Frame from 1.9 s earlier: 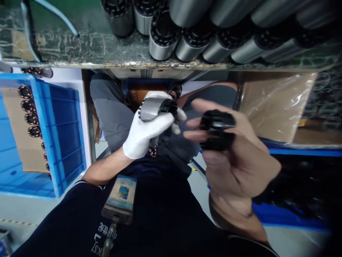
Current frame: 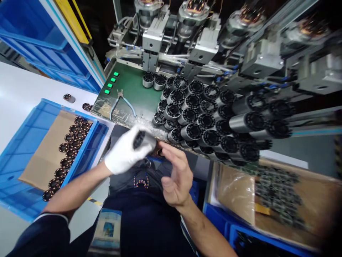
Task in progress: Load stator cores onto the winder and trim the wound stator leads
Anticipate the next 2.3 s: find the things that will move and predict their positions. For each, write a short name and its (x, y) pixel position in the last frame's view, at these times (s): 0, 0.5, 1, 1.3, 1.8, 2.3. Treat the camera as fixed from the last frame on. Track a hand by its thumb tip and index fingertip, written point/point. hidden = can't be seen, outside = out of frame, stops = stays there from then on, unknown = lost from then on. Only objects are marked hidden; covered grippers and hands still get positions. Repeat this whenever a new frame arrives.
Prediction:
pair of steel stator cores: (145, 141) (149, 98) (154, 91) (158, 88) (150, 87) (150, 87)
blue-handled wire cutters: (121, 102) (121, 102) (121, 102) (121, 102) (122, 99) (128, 112)
left hand: (155, 144)/(151, 135) (153, 109)/(153, 89) (159, 103)/(157, 87) (164, 102)/(160, 84) (124, 92)/(118, 88) (119, 122)/(120, 122)
right hand: (163, 178)/(164, 151) (157, 181)/(151, 179) (158, 172)/(151, 170) (155, 170)/(148, 167) (158, 172)/(151, 167) (163, 170)/(160, 154)

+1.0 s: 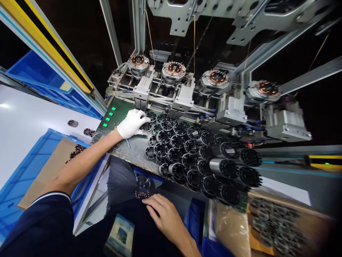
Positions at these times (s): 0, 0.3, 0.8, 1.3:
blue-handled wire cutters: (126, 139) (126, 139) (117, 133) (120, 149)
left hand: (150, 136)/(148, 120) (154, 135)/(151, 119) (118, 129)/(114, 124) (111, 161)/(113, 160)
right hand: (148, 207)/(142, 204) (146, 203)/(139, 198) (149, 206)/(142, 199) (147, 212)/(145, 195)

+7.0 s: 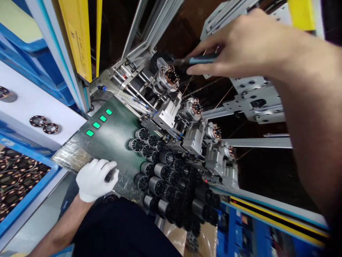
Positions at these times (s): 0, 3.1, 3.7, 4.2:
copper-wound stator: (171, 76) (104, 138) (104, 130) (104, 130)
copper-wound stator: (196, 108) (197, 103) (146, 129) (114, 146)
left hand: (114, 164)/(115, 163) (104, 148)/(98, 139) (132, 180)/(139, 160) (150, 189)/(161, 171)

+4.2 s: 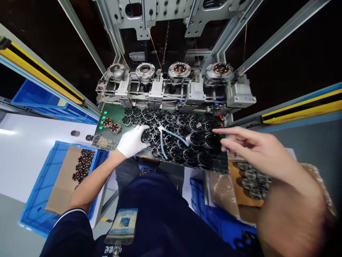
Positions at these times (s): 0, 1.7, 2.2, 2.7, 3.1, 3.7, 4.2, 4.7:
copper-wound stator: (180, 69) (182, 67) (183, 45) (106, 140) (108, 137) (104, 136) stops
copper-wound stator: (221, 69) (215, 67) (233, 49) (121, 149) (118, 144) (114, 137) stops
steel stator core with black caps: hidden hidden hidden hidden hidden (188, 131) (192, 163) (142, 152)
steel stator core with black caps: hidden hidden hidden hidden hidden (213, 148) (239, 167) (175, 152)
left hand: (147, 144)/(148, 128) (181, 77)/(176, 66) (181, 68)/(170, 57) (110, 147)/(106, 144) (113, 142)/(112, 133) (196, 147)/(195, 141) (204, 191)/(188, 141) (156, 177)/(143, 154)
right hand: (219, 140)/(210, 132) (210, 77)/(221, 75) (222, 72)/(233, 73) (115, 158)/(119, 151) (123, 163)/(119, 152) (206, 147)/(209, 147) (221, 182)/(247, 144) (167, 170)/(180, 137)

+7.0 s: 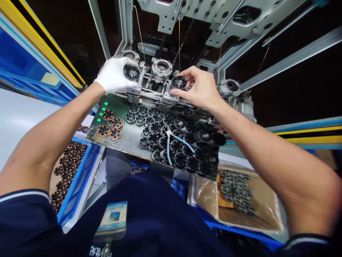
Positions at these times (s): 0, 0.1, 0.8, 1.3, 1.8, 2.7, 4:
steel stator core with black caps: (131, 72) (129, 66) (126, 48) (129, 49) (129, 52) (139, 59) (139, 59)
steel stator core with black caps: (179, 82) (181, 78) (165, 61) (164, 60) (160, 65) stops
steel stator core with black caps: hidden hidden hidden hidden hidden (222, 142) (243, 85)
left hand: (136, 88)/(135, 67) (136, 88)/(135, 67) (131, 67)/(130, 46) (125, 62)/(129, 44) (126, 68)/(134, 48) (202, 144)/(210, 128) unknown
right hand: (167, 93)/(178, 77) (167, 93)/(178, 76) (161, 72)/(166, 58) (162, 70)/(165, 54) (153, 86)/(155, 62) (211, 147)/(216, 134) (232, 96)/(245, 71)

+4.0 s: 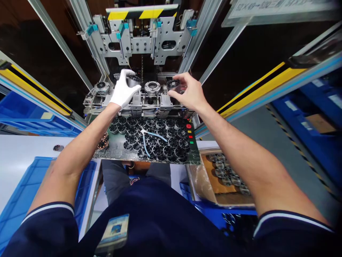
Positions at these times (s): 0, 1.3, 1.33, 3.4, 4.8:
steel stator core with black caps: hidden (138, 128) (137, 128) hidden (153, 86)
steel stator core with black caps: (174, 85) (163, 126) (163, 127) (182, 80) (177, 88)
right hand: (169, 93)/(172, 77) (160, 144)/(170, 114) (159, 145)/(169, 111) (182, 88)/(179, 77) (174, 99)/(176, 81)

